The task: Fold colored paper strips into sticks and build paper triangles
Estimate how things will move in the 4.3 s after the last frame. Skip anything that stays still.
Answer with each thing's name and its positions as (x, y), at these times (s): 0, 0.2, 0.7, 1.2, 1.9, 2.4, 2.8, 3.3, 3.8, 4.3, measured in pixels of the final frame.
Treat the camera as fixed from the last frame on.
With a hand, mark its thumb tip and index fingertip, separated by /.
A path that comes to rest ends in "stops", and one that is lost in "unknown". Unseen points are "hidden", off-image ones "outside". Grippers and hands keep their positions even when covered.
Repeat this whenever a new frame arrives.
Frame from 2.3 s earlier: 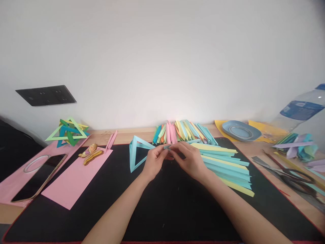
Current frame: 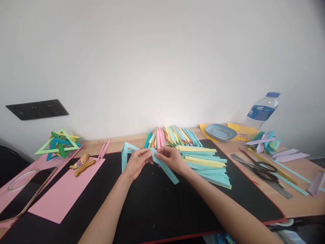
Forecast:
light blue paper strip: (165, 167) (166, 168) (167, 168) (168, 169) (166, 167) (167, 169) (166, 171) (165, 172) (167, 170) (170, 173)

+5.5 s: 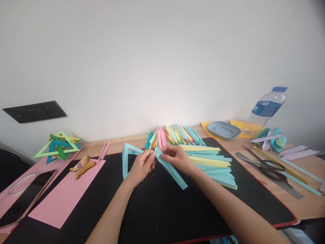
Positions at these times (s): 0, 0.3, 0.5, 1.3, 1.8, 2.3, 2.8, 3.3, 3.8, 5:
light blue paper strip: (171, 169) (175, 172) (175, 173) (157, 174) (155, 175) (156, 176) (157, 176) (157, 179) (158, 177) (150, 179)
left hand: (156, 154)/(154, 162) (158, 156)/(156, 165) (158, 157)/(156, 164) (157, 152)/(164, 170) (161, 155)/(164, 168) (161, 155)/(166, 167) (162, 157)/(165, 174) (163, 157)/(166, 178) (161, 155)/(164, 174) (155, 153)/(164, 172)
right hand: (160, 158)/(158, 155) (160, 160)/(159, 156) (160, 160)/(160, 156) (159, 154)/(160, 152) (160, 154)/(159, 152) (161, 152)/(159, 153) (160, 152)/(161, 155) (161, 152)/(159, 150) (162, 148)/(157, 148) (160, 154)/(159, 153)

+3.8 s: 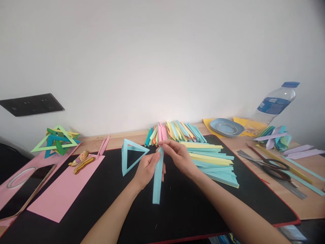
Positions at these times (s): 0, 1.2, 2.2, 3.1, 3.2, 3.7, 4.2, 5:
light blue paper strip: (158, 175) (150, 176) (151, 177) (153, 177) (153, 176) (155, 176) (158, 177) (154, 176)
left hand: (161, 152)/(165, 172) (156, 150)/(165, 169) (164, 154)/(165, 168) (163, 154)/(168, 172) (163, 155)/(169, 172) (165, 155)/(167, 170) (166, 155)/(166, 169) (165, 153)/(163, 164)
right hand: (163, 144)/(158, 145) (161, 151)/(160, 150) (160, 151)/(159, 148) (162, 152)/(161, 157) (162, 152)/(161, 157) (161, 150)/(163, 157) (161, 147)/(163, 155) (159, 150)/(159, 153)

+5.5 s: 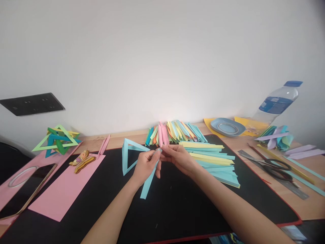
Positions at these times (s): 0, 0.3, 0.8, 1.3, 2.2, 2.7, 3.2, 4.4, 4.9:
light blue paper strip: (151, 176) (150, 176) (150, 178) (150, 178) (154, 176) (155, 176) (156, 173) (157, 173) (161, 171)
left hand: (162, 150)/(160, 168) (163, 152)/(162, 170) (164, 155)/(162, 171) (164, 155)/(162, 171) (163, 152)/(164, 168) (165, 153)/(165, 168) (161, 149)/(171, 158) (169, 157)/(172, 162) (170, 159)/(174, 164)
right hand: (162, 146)/(162, 156) (162, 148)/(163, 155) (161, 151)/(164, 157) (162, 150)/(162, 156) (159, 151)/(159, 154) (159, 151)/(159, 154) (161, 148)/(160, 153) stops

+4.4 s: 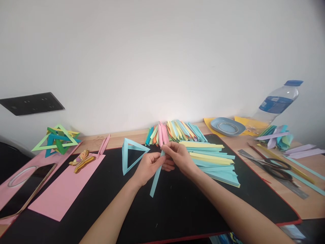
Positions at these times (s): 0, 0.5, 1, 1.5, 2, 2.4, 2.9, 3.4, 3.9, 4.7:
light blue paper strip: (157, 173) (161, 170) (163, 161) (163, 154) (162, 155) (162, 153) (155, 148) (162, 156) (167, 150) (167, 144)
left hand: (170, 157)/(172, 162) (171, 158)/(174, 163) (171, 159)/(176, 164) (167, 155)/(172, 157) (164, 154)/(171, 160) (166, 155)/(173, 159) (161, 149)/(165, 150) (169, 156)/(171, 162) (168, 157)/(173, 165) (159, 148)/(162, 146)
right hand: (162, 145)/(165, 152) (162, 145)/(164, 154) (163, 142)/(165, 152) (163, 143)/(167, 151) (163, 148)/(159, 146) (160, 152)/(162, 143) (158, 161)/(156, 144) (164, 144)/(169, 149) (164, 143)/(163, 146) (171, 136)/(172, 132)

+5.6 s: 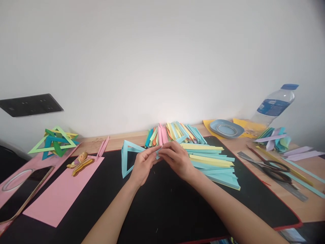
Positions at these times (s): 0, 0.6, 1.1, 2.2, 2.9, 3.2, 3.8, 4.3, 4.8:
light blue paper strip: (165, 148) (158, 154) (158, 153) (160, 151) (158, 152) (158, 153) (169, 171) (169, 171) (169, 167)
left hand: (160, 152)/(163, 147) (159, 151)/(162, 146) (160, 151)/(161, 146) (158, 151)/(156, 145) (154, 150)/(156, 148) stops
right hand: (162, 153)/(158, 154) (159, 158)/(161, 162) (160, 157)/(161, 162) (165, 150)/(162, 151) (165, 154)/(158, 154) (163, 155)/(158, 154) (159, 154)/(159, 155) (158, 154)/(158, 156) (160, 153)/(162, 156)

